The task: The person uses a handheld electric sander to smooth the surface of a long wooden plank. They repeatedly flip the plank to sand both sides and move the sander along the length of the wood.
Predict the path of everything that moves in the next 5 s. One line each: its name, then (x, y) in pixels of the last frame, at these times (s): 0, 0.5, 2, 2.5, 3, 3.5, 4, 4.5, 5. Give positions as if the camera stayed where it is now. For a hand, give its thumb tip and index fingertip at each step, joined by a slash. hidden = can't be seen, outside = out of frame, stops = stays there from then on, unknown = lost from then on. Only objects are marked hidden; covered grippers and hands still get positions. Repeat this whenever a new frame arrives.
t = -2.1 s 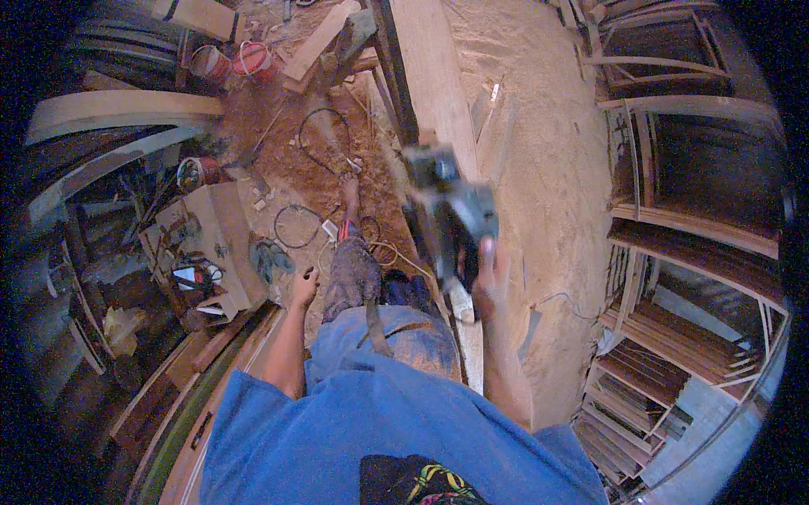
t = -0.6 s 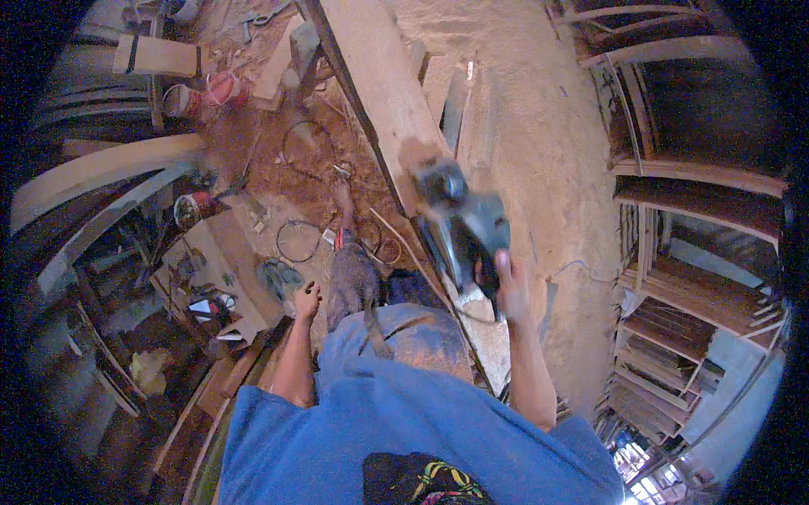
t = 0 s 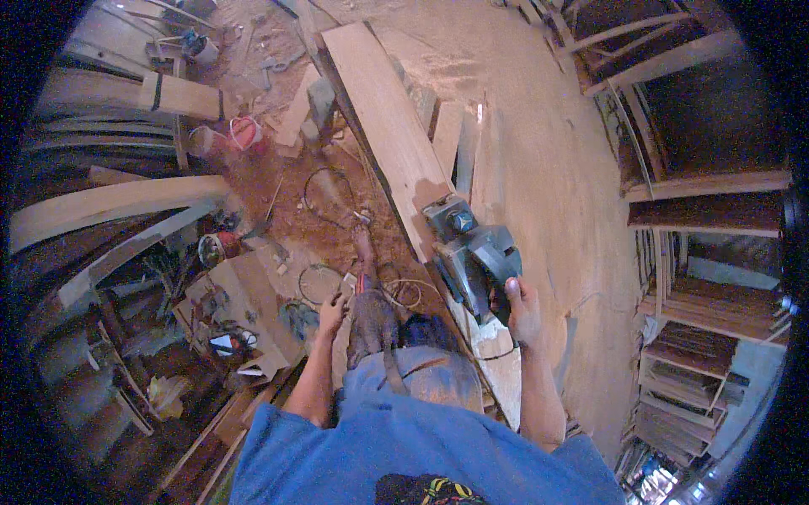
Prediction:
teal handheld electric planer/sander: (475, 259) (423, 149) (353, 65) (328, 32) (457, 221) (516, 335) (505, 324) (420, 176) (360, 77)
thick wooden plank with pale and dark faces: (393, 141) (393, 141) (393, 141) (393, 141) (393, 141) (393, 129) (352, 176) (275, 328) (301, 357)
left hand: (343, 296)/(341, 292) (397, 257)/(387, 242) (418, 256)/(412, 240) (405, 253)/(409, 242) (335, 216)/(340, 211) (426, 135)/(365, 133) (329, 184)/(312, 163) (285, 345)/(265, 327) (299, 367)/(299, 364)
right hand: (509, 279)/(494, 281) (453, 137)/(445, 153) (388, 44)/(388, 75) (355, 8)/(357, 36) (497, 226)/(488, 247) (536, 348)/(530, 359) (519, 337)/(512, 342) (437, 167)/(435, 189) (366, 47)/(374, 73)

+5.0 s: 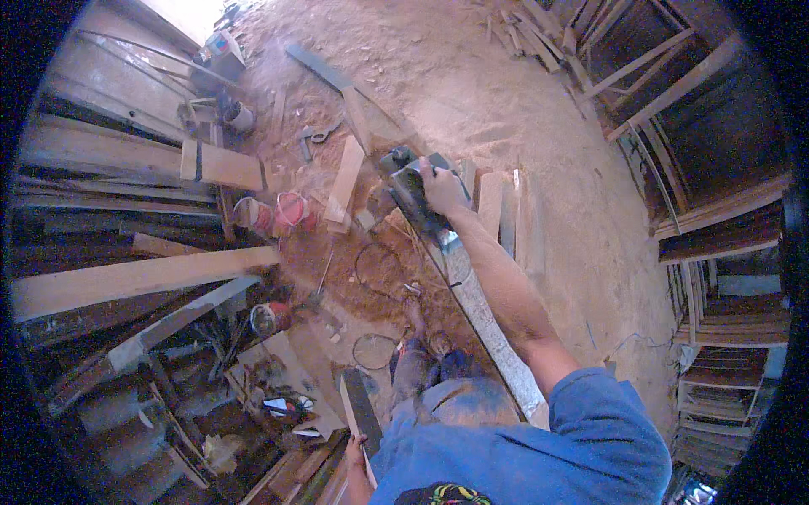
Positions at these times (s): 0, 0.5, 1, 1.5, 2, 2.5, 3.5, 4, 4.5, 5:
teal handheld electric planer/sander: (418, 189) (526, 341) (571, 427) (568, 426) (558, 420) (558, 417) (582, 445) stops
thick wooden plank with pale and dark faces: (364, 427) (319, 385) (301, 322) (350, 297) (461, 276) (463, 269) (473, 262) (488, 270) (484, 275) (514, 278)
left hand: (361, 434)/(359, 430) (321, 391)/(308, 381) (325, 369)/(325, 349) (383, 344)/(390, 328) (481, 307)/(474, 291) (516, 297)/(456, 282) (515, 276)/(472, 268) (505, 297)/(458, 268) (480, 293)/(466, 271) (516, 354)/(543, 316)
right hand: (421, 158)/(427, 178) (529, 329)/(523, 334) (561, 423)/(557, 419) (564, 425)/(559, 425) (567, 423)/(562, 423) (573, 425)/(569, 423) (564, 400)/(573, 387) (520, 410)/(560, 372) (517, 424)/(514, 426) (620, 394)/(672, 379)

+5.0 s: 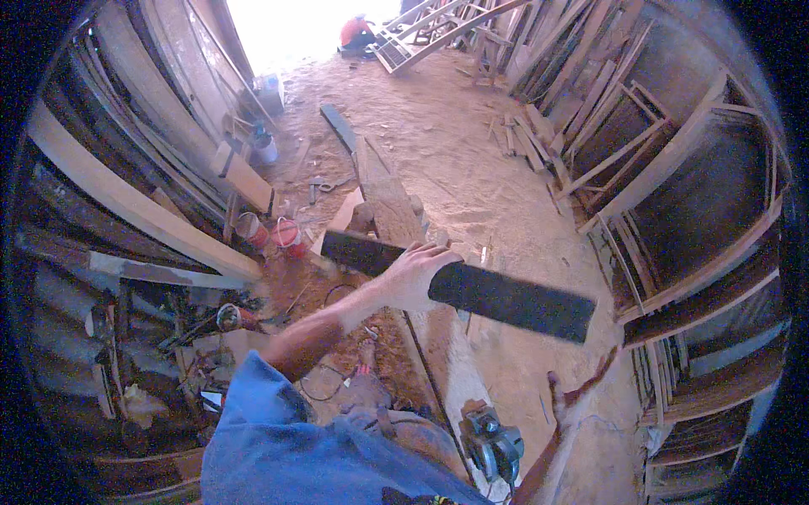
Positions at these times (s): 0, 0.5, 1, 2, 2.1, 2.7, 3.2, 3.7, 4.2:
thick wooden plank with pale and dark faces: (455, 284) (452, 288) (429, 254) (435, 261) (438, 265) (448, 270) (446, 271) (423, 283) (409, 254)
left hand: (438, 297)/(459, 259) (417, 276)/(436, 251) (394, 281)/(410, 268) (406, 290)/(433, 276) (408, 295)/(435, 279) (404, 254)/(428, 256) (396, 248)/(422, 249) (428, 346)/(395, 319) (446, 292)/(399, 269)
right hand: (550, 375)/(605, 355) (454, 385)/(505, 356) (418, 311)/(482, 270) (425, 316)/(490, 278) (428, 317)/(494, 282) (473, 324)/(478, 325) (471, 321)/(477, 318) (427, 376)/(451, 348) (482, 407)/(500, 388)

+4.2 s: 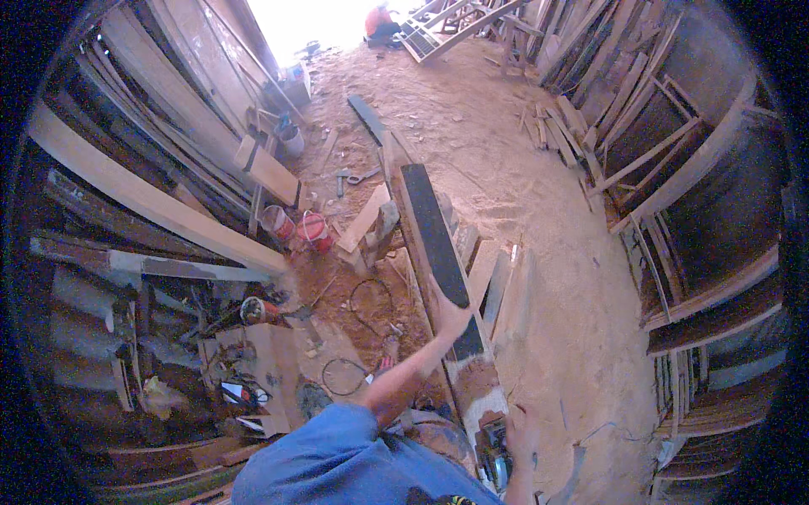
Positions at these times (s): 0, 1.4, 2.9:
teal handheld electric planer/sander: (496, 452) (487, 338) (434, 198)
thick wooden plank with pale and dark faces: (437, 259) (441, 240) (442, 250)
left hand: (474, 300)/(426, 274) (428, 271)/(440, 273) (428, 285)/(433, 280)
right hand: (502, 419)/(522, 400) (509, 349)/(508, 338) (456, 190)/(461, 196)

